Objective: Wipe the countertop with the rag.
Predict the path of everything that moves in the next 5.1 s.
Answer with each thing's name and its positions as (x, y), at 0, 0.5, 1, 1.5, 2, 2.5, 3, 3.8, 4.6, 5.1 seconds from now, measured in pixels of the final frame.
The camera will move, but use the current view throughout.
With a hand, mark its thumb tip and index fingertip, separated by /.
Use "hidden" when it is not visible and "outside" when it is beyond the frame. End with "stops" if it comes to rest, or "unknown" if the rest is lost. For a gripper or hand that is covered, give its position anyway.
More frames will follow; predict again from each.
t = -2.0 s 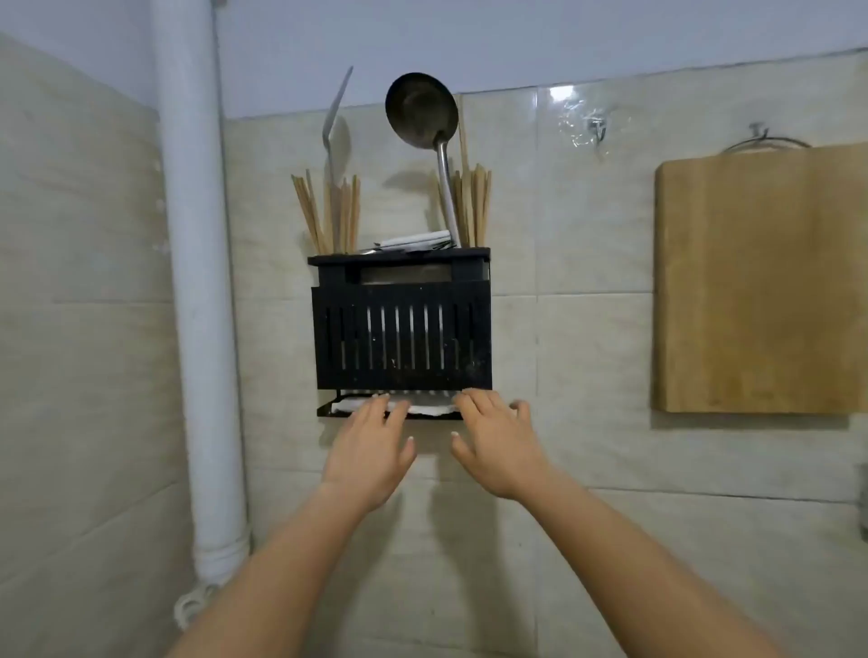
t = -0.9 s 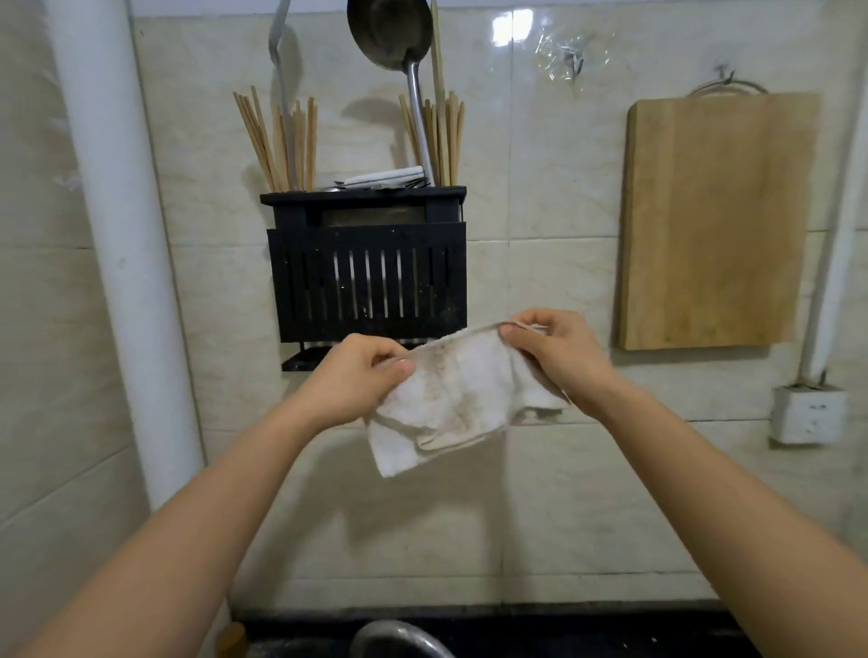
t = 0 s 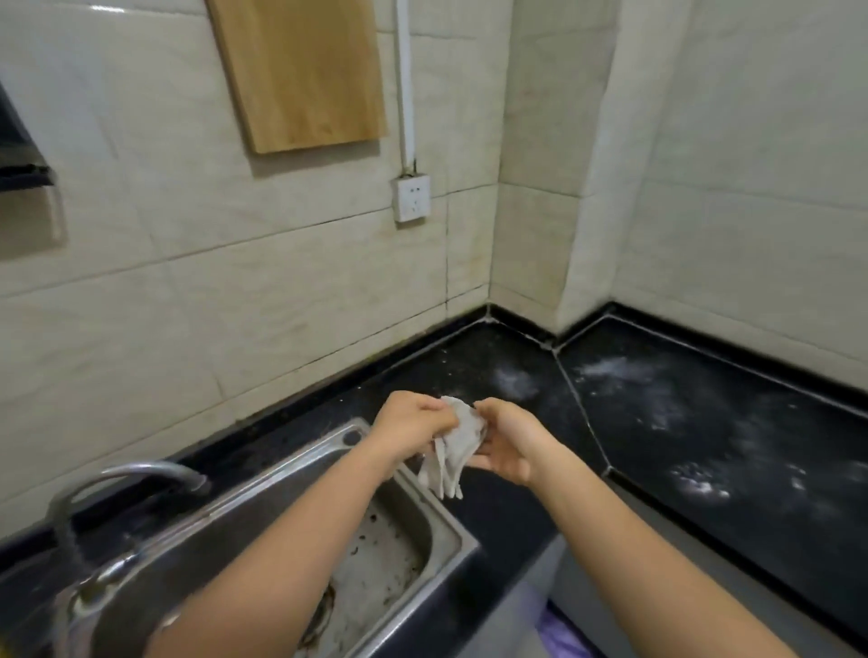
white rag: (453, 441) (825, 542) outside outside outside outside outside outside outside outside
left hand: (452, 425)/(460, 426) (806, 496)/(760, 481) outside outside outside outside outside outside outside outside
right hand: (473, 410)/(453, 415) (835, 525)/(804, 506) outside outside outside outside outside outside outside outside

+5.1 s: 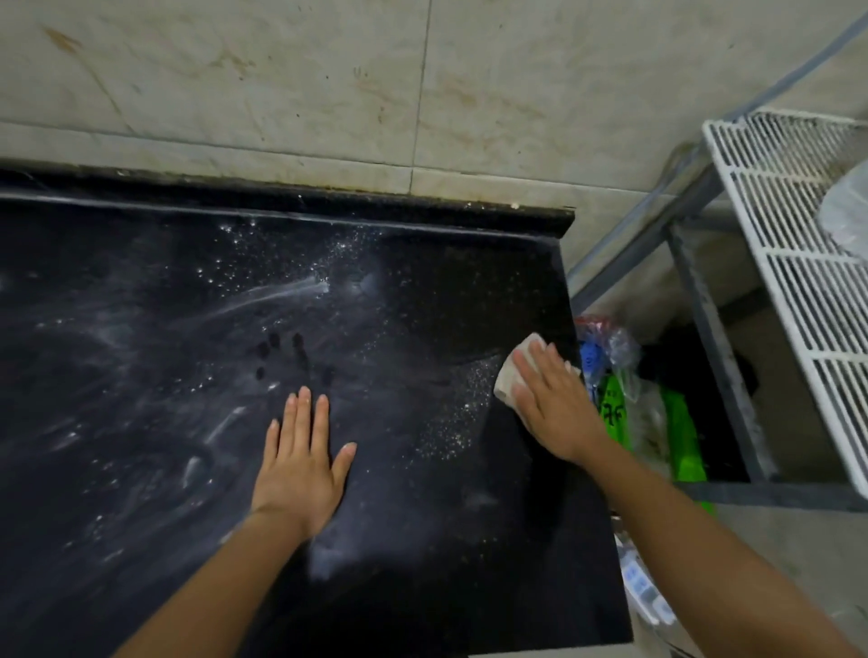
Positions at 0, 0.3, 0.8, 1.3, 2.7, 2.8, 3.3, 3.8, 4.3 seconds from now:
white rag: (532, 374) (500, 362) (523, 332) (450, 455) (461, 621) (513, 600) (425, 585) (478, 491) (500, 430)
left hand: (348, 443)/(315, 394) (349, 437)/(315, 391) (347, 439)/(316, 392) (354, 434)/(317, 391) (324, 597)/(283, 538) stops
right hand: (517, 385)/(519, 349) (482, 375)/(492, 342) (509, 337)/(517, 311) (452, 483)/(423, 447) (440, 650)/(455, 572) (501, 633)/(505, 559) (406, 618)/(413, 551) (452, 508)/(479, 459) (479, 434)/(494, 398)

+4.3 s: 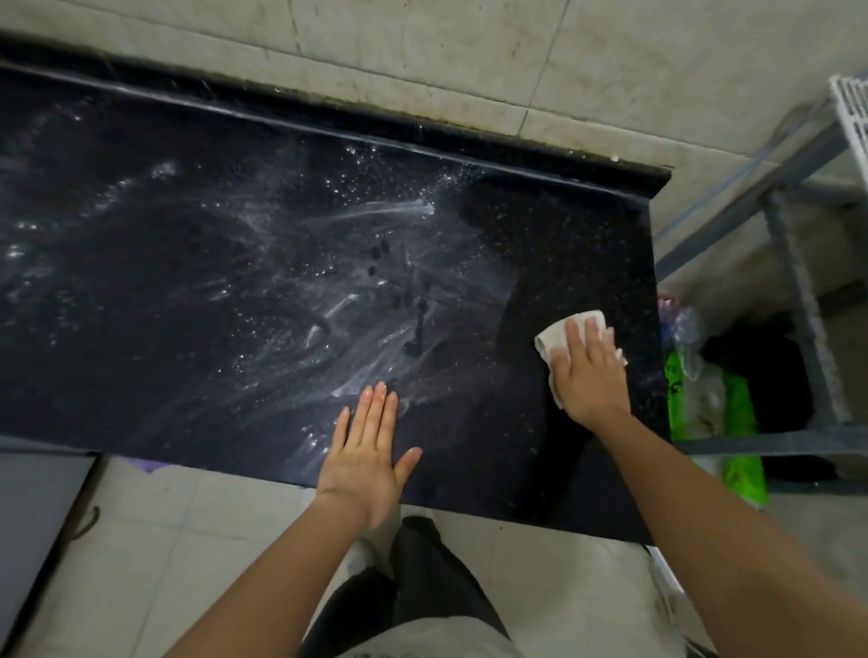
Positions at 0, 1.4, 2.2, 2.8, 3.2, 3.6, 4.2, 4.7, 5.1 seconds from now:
white rag: (576, 350) (470, 393) (439, 369) (423, 296) (487, 242) (386, 283) (477, 263) (481, 304) (376, 393)
left hand: (414, 445)/(387, 387) (375, 409)/(348, 364) (302, 376)/(243, 354) (302, 374)/(243, 352) (301, 375)/(242, 353) (302, 374)/(243, 352) (299, 376)/(240, 353) (279, 398)/(242, 358) (219, 416)/(192, 369)
right hand: (558, 349)/(573, 324) (473, 412)/(448, 381) (442, 391)/(418, 360) (416, 321)/(415, 294) (477, 256)/(482, 236) (377, 301)/(374, 269) (457, 266)/(474, 239) (460, 309)/(476, 291) (348, 411)/(378, 368)

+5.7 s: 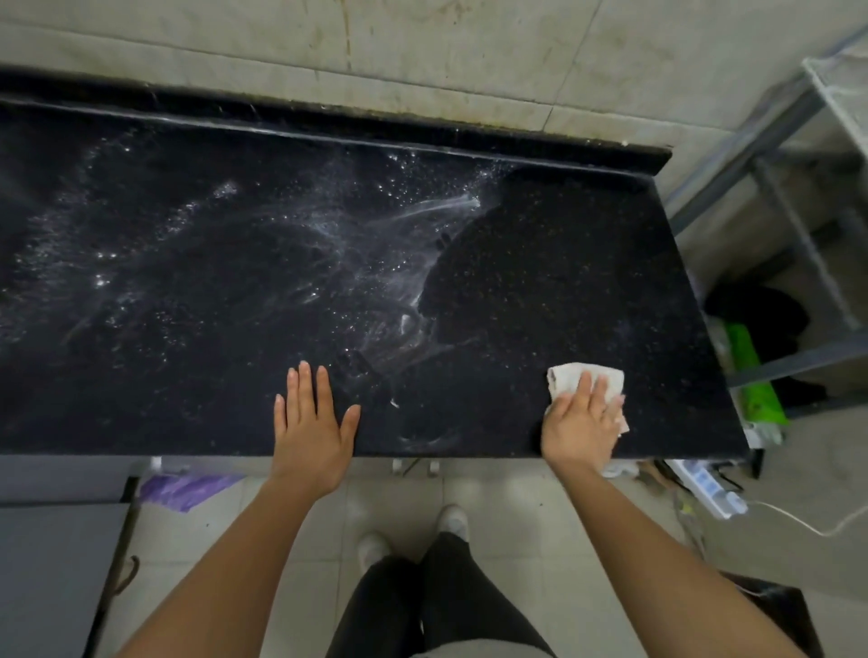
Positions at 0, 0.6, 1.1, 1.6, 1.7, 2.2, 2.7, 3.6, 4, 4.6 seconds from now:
white rag: (586, 395) (477, 391) (432, 339) (499, 278) (458, 280) (462, 249) (388, 277) (417, 236) (523, 185) (534, 184)
left hand: (352, 404)/(315, 365) (352, 403)/(314, 364) (354, 400)/(312, 365) (350, 397)/(310, 362) (352, 396)/(312, 361) (319, 317)/(274, 290) (307, 254)/(260, 240) stops
right hand: (566, 394)/(588, 373) (471, 410)/(465, 381) (413, 359)/(425, 322) (479, 282)/(492, 258) (438, 288)/(454, 259) (456, 260)/(452, 239) (393, 301)/(379, 280) (420, 249)/(412, 236) (504, 187)/(521, 174) (522, 182)/(533, 175)

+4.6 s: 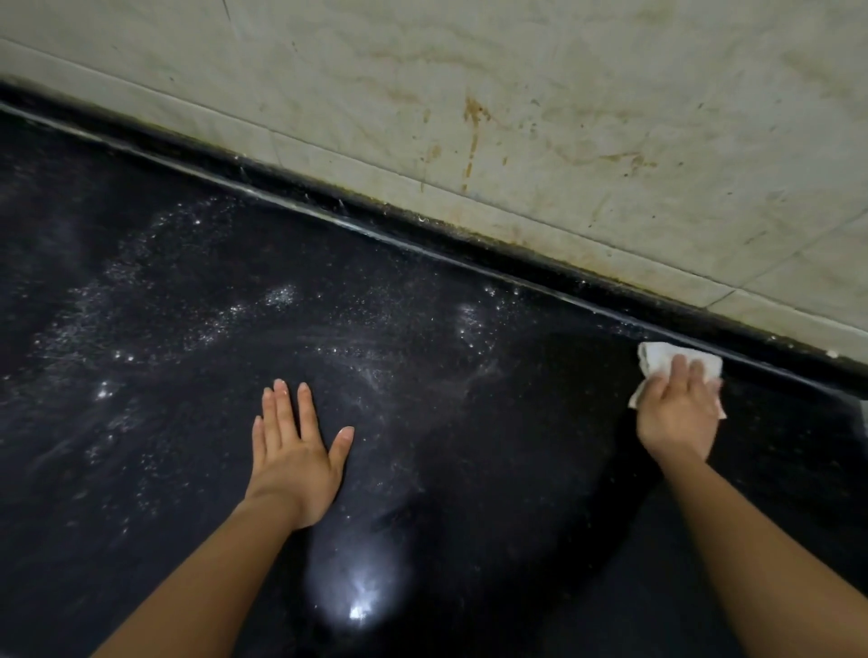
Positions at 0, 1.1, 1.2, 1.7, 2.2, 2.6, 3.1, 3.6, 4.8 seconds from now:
white rag: (677, 377) (534, 317) (488, 306) (512, 315) (418, 443) (517, 330) (488, 397) (448, 507) (395, 495)
left hand: (347, 423)/(298, 381) (344, 422)/(295, 381) (344, 423)/(295, 382) (344, 423)/(294, 382) (347, 423)/(299, 381) (346, 423)/(299, 382) (347, 423)/(300, 381) (348, 428)/(303, 385) (322, 473)/(287, 418)
right hand: (660, 374)/(678, 360) (509, 317)/(537, 298) (465, 308)/(489, 285) (501, 319)/(506, 293) (423, 474)/(400, 438) (496, 340)/(511, 314) (491, 427)/(479, 391) (449, 553)/(433, 495) (405, 528)/(377, 487)

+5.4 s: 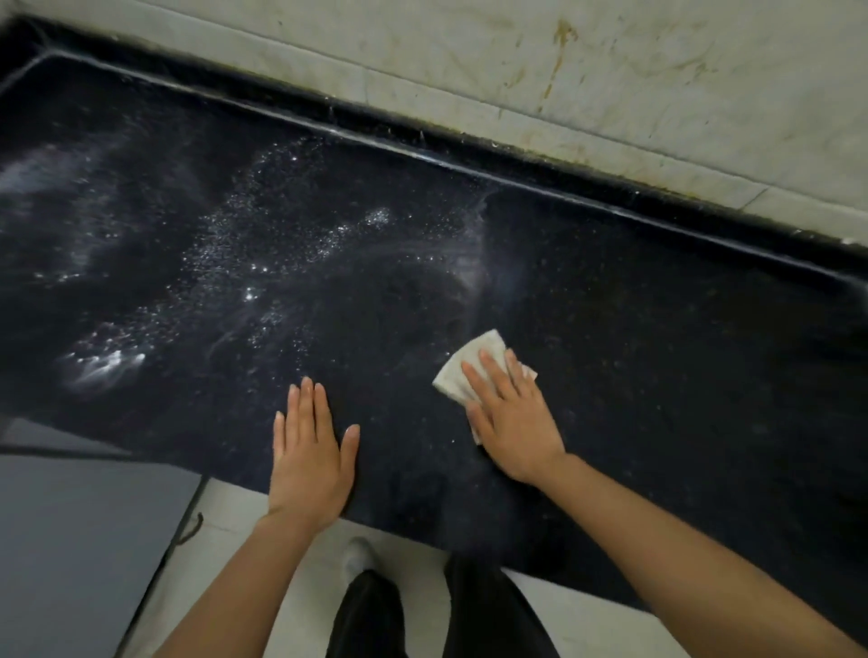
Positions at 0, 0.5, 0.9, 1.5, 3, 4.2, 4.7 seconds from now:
white rag: (481, 376) (535, 428) (428, 467) (479, 388) (474, 283) (447, 281) (406, 251)
left hand: (349, 420)/(310, 381) (351, 428)/(311, 383) (354, 430)/(313, 382) (354, 427)/(313, 382) (350, 423)/(311, 380) (343, 315)/(299, 282) (343, 310)/(301, 284)
right hand: (471, 403)/(469, 365) (530, 450)/(536, 404) (409, 499)/(420, 464) (459, 407)/(474, 377) (450, 300)/(461, 272) (456, 312)/(438, 291) (397, 273)/(396, 258)

